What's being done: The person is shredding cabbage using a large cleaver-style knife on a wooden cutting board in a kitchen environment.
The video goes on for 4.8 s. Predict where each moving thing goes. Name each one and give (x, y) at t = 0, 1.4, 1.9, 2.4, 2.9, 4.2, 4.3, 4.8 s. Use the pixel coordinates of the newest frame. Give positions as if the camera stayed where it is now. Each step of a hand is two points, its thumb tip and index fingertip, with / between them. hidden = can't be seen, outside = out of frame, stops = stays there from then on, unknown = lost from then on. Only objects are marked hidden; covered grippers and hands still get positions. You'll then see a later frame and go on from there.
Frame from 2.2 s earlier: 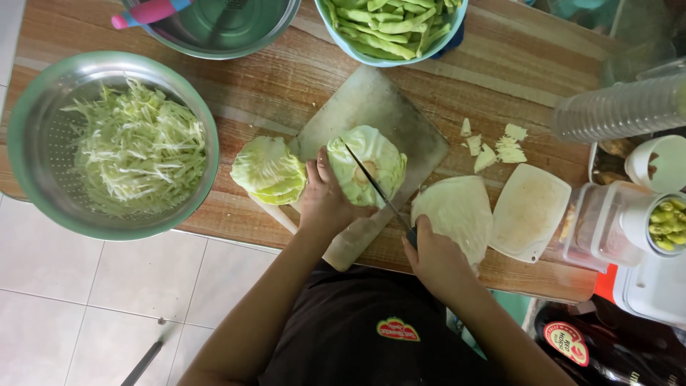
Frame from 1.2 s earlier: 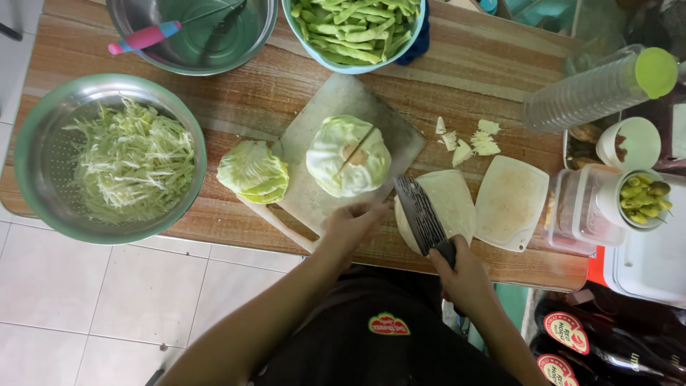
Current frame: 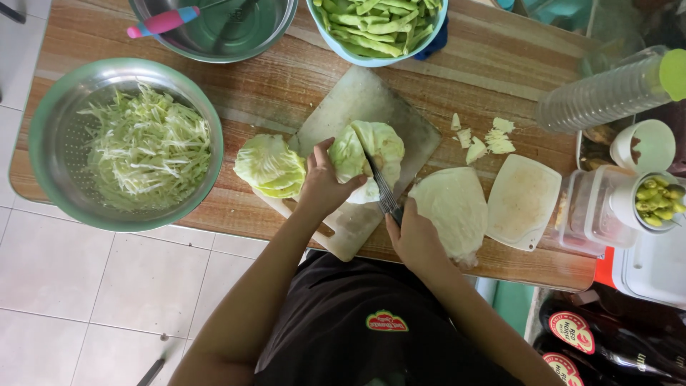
cleaver with black handle: (384, 191) (389, 183) (457, 132) (451, 144) (414, 185) (377, 182) stops
pale green cabbage head: (362, 161) (360, 142) (360, 142) (360, 142) (351, 169) (383, 118) stops
cabbage half: (384, 150) (409, 156) (464, 113) (450, 93) stops
bunch of loose cabbage leaves: (269, 166) (269, 166) (269, 166) (269, 166) (269, 166) (313, 144) (317, 155) (317, 169)
left hand: (367, 177)/(333, 141) (415, 171)/(392, 137) (477, 111)/(455, 79) (430, 123)/(412, 91) (371, 177)/(346, 133) (314, 158)/(303, 123) (315, 172)/(306, 144) (334, 184)/(327, 157)
right hand: (389, 215)/(404, 210) (405, 216)/(419, 210) (461, 166)/(477, 160) (462, 175)/(481, 169) (420, 211)/(430, 218) (393, 207)/(405, 214) (398, 204)/(410, 212) (393, 207)/(403, 214)

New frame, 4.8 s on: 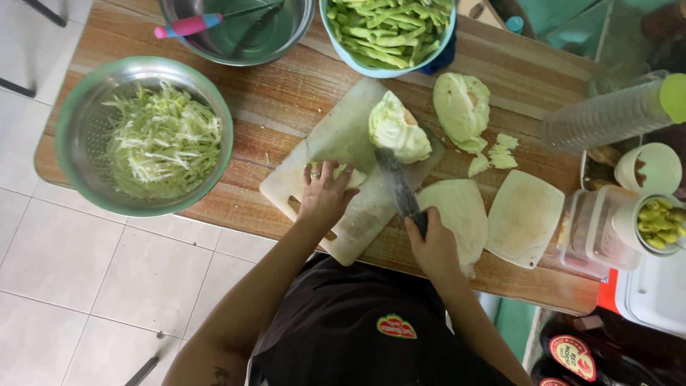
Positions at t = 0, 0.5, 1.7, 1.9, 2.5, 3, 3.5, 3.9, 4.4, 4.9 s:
cleaver with black handle: (400, 191) (379, 196) (476, 199) (517, 215) (466, 209) (431, 214) (412, 216) (365, 188) (360, 179) (367, 179)
bunch of loose cabbage leaves: (341, 176) (334, 180) (335, 194) (335, 194) (340, 202) (358, 184) (355, 167) (354, 168) (348, 168) (337, 177)
left hand: (356, 191)/(351, 165) (352, 202)/(355, 185) (397, 193)/(401, 188) (453, 183)/(485, 165) (351, 195)/(352, 190) (346, 227)/(348, 200) (334, 168)/(329, 166) (339, 173)/(329, 166) (340, 180)/(333, 172) (333, 179)/(318, 161)
right hand: (412, 216)/(421, 223) (391, 221)/(405, 221) (478, 241)/(486, 248) (513, 264)/(519, 264) (468, 258)/(477, 256) (439, 258)/(447, 255) (424, 257)/(434, 253) (381, 217)/(391, 213) (378, 205)/(387, 202) (383, 202)/(395, 208)

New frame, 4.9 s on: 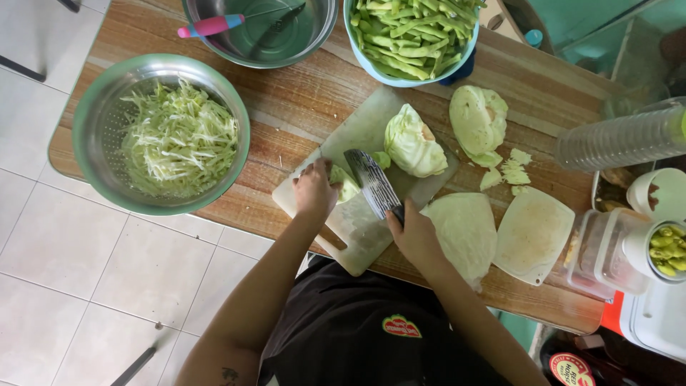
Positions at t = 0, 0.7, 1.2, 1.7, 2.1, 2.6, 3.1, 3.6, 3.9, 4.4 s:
cleaver with black handle: (375, 188) (375, 193) (379, 193) (380, 194) (380, 196) (382, 194) (362, 197) (359, 182) (355, 188) (351, 185)
bunch of loose cabbage leaves: (344, 183) (334, 193) (342, 185) (336, 194) (343, 202) (350, 204) (348, 202) stops
left hand: (340, 185)/(326, 166) (336, 194)/(323, 181) (339, 177)/(328, 166) (327, 204)/(305, 183) (331, 207)/(332, 180) (349, 218)/(349, 212) (349, 217)/(353, 204) stops
right hand: (391, 212)/(402, 218) (391, 220)/(402, 221) (392, 220)/(406, 224) (393, 219)/(406, 225) (394, 221)/(408, 227) (396, 221)/(408, 228) (383, 226)/(390, 216) (377, 207)/(386, 196) (375, 212)/(383, 198) (373, 209)/(382, 201)

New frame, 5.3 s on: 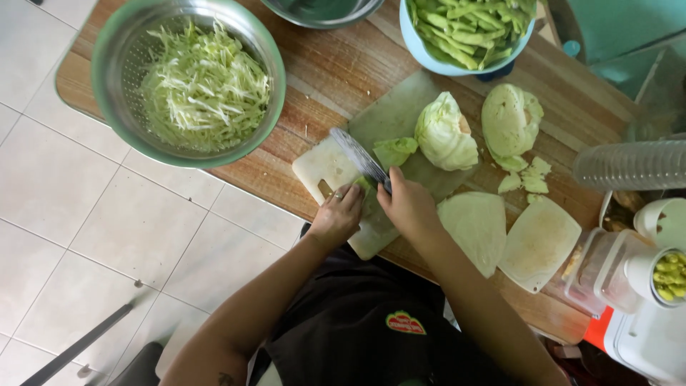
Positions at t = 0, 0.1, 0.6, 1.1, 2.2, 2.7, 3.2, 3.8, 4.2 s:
cleaver with black handle: (362, 159) (366, 173) (362, 172) (356, 167) (359, 180) (372, 164) (361, 181) stops
left hand: (363, 207)/(364, 191) (364, 209)/(363, 193) (366, 217)/(361, 193) (361, 212)/(357, 195) (361, 208)/(357, 194) (369, 221)/(363, 188) (363, 203)/(358, 195) stops
right hand: (383, 188)/(394, 179) (383, 202)/(396, 194) (381, 203)/(392, 193) (376, 194)/(387, 190) (379, 206)/(388, 204) (388, 193)/(403, 191) (384, 198)/(393, 197) (383, 201)/(392, 195) (380, 205)/(387, 204)

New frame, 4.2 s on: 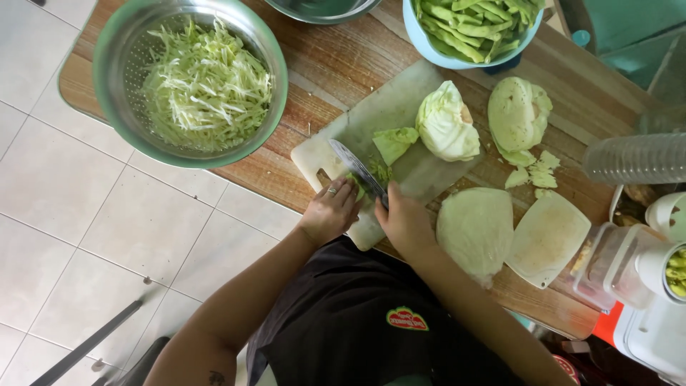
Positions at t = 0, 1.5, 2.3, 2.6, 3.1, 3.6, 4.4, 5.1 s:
cleaver with black handle: (360, 172) (384, 168) (372, 170) (367, 170) (366, 169) (370, 154) (368, 171) (373, 160)
bunch of loose cabbage leaves: (357, 184) (347, 168) (363, 178) (365, 180) (363, 180) stops
left hand: (364, 200)/(359, 186) (351, 173)/(340, 153) (365, 192)/(366, 184) (367, 195)/(363, 187) (364, 193)/(360, 187) (370, 200)/(366, 188) (374, 219)/(363, 182) (363, 202)/(360, 186)
right hand: (382, 201)/(389, 199) (401, 192)/(412, 196) (390, 193)/(400, 191) (389, 189)/(396, 182) (385, 188)/(398, 185) (389, 181)/(401, 174) (385, 199)/(391, 204) (390, 188)/(403, 186)

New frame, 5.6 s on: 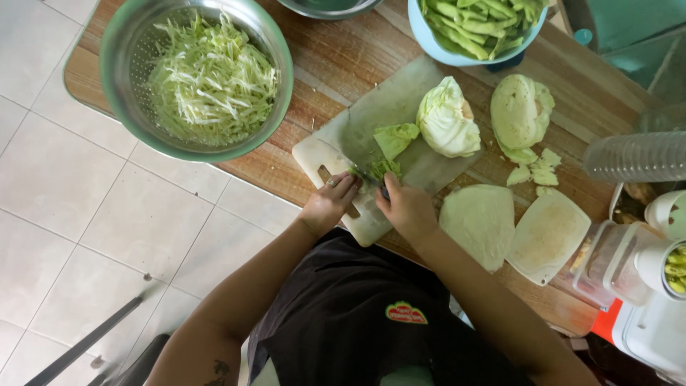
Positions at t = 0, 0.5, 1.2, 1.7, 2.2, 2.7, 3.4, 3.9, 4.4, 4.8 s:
right hand: (379, 189)/(390, 184) (380, 186)/(393, 184) (377, 187)/(386, 186) (386, 188)/(397, 177) (381, 197)/(388, 194) (387, 195)/(394, 194) (385, 201)/(393, 200) (380, 201)/(388, 197) (383, 203)/(391, 201) (384, 193)/(392, 197)

